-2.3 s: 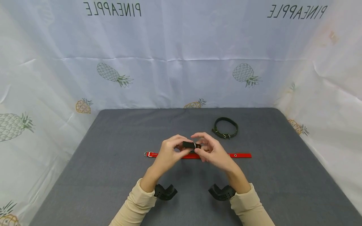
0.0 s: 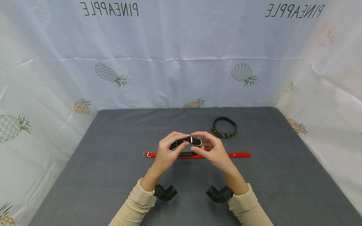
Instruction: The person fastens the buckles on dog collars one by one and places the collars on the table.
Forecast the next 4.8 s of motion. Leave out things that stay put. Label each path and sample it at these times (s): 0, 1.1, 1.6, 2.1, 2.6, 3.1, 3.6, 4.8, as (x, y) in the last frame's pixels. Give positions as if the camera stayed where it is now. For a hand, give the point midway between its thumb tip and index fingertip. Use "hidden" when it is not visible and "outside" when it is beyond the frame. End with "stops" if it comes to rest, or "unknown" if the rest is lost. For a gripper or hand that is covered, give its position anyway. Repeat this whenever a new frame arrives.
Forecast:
left hand: (190, 142) (190, 142) (183, 138) (178, 134) (191, 142) (190, 142) (190, 144) (190, 149)

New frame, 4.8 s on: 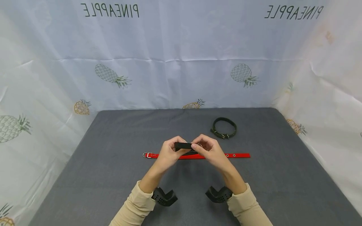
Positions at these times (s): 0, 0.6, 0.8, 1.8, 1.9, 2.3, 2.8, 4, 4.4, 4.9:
left hand: (190, 150) (194, 148) (195, 148) (190, 145) (189, 145) (191, 146) (191, 147) (188, 143) stops
right hand: (192, 147) (196, 145) (197, 145) (200, 140) (201, 138) (199, 139) (198, 148) stops

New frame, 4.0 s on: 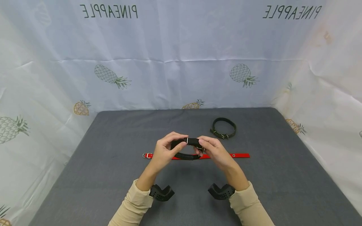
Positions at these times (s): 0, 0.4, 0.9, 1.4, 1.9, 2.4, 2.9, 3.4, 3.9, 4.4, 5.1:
black dog collar: (187, 148) (188, 148) (186, 148) (184, 147) (184, 145) (183, 139) (187, 132) (189, 126) (192, 122) (190, 125) (189, 126)
left hand: (187, 142) (189, 144) (187, 145) (183, 142) (181, 142) (171, 135) (162, 131) (161, 131) stops
right hand: (196, 145) (196, 147) (195, 146) (195, 146) (194, 144) (190, 141) (188, 138) (186, 133) (186, 129) (184, 132) (183, 134)

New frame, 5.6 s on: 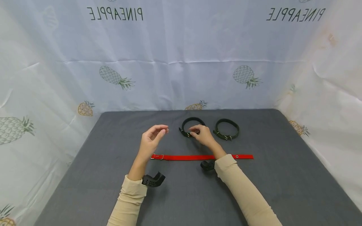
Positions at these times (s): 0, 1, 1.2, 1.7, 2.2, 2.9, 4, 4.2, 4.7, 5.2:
red dog collar: (199, 158) (199, 158) (199, 158) (199, 158) (200, 157) (199, 157) (198, 149) (197, 149) (197, 145) (197, 136)
left hand: (166, 131) (154, 146) (152, 149) (152, 155) (153, 158) (154, 160) (148, 148) (147, 145) (145, 138) (147, 135)
right hand: (190, 133) (232, 147) (241, 149) (249, 153) (247, 158) (246, 159) (248, 148) (249, 146) (249, 142) (248, 136)

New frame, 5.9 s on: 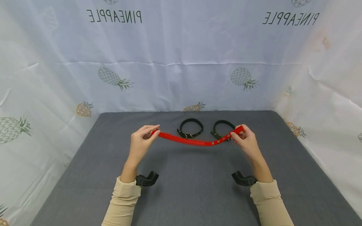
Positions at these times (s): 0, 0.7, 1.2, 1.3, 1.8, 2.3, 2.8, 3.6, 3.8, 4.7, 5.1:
red dog collar: (196, 143) (196, 154) (197, 153) (194, 149) (192, 147) (191, 147) (191, 148) (191, 148) (188, 147) stops
left hand: (159, 131) (176, 137) (183, 139) (183, 139) (186, 142) (187, 143) (190, 149) (188, 147) (187, 143) (191, 143) (191, 143)
right hand: (234, 133) (210, 140) (200, 143) (198, 143) (196, 144) (194, 145) (193, 147) (190, 142) (193, 141) stops

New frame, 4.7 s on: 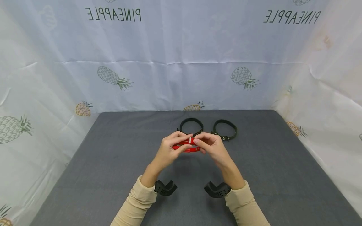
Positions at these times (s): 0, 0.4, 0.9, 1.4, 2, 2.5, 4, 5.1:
red dog collar: (187, 145) (187, 145) (188, 146) (190, 148) (193, 151) (193, 148) (193, 142) (189, 145)

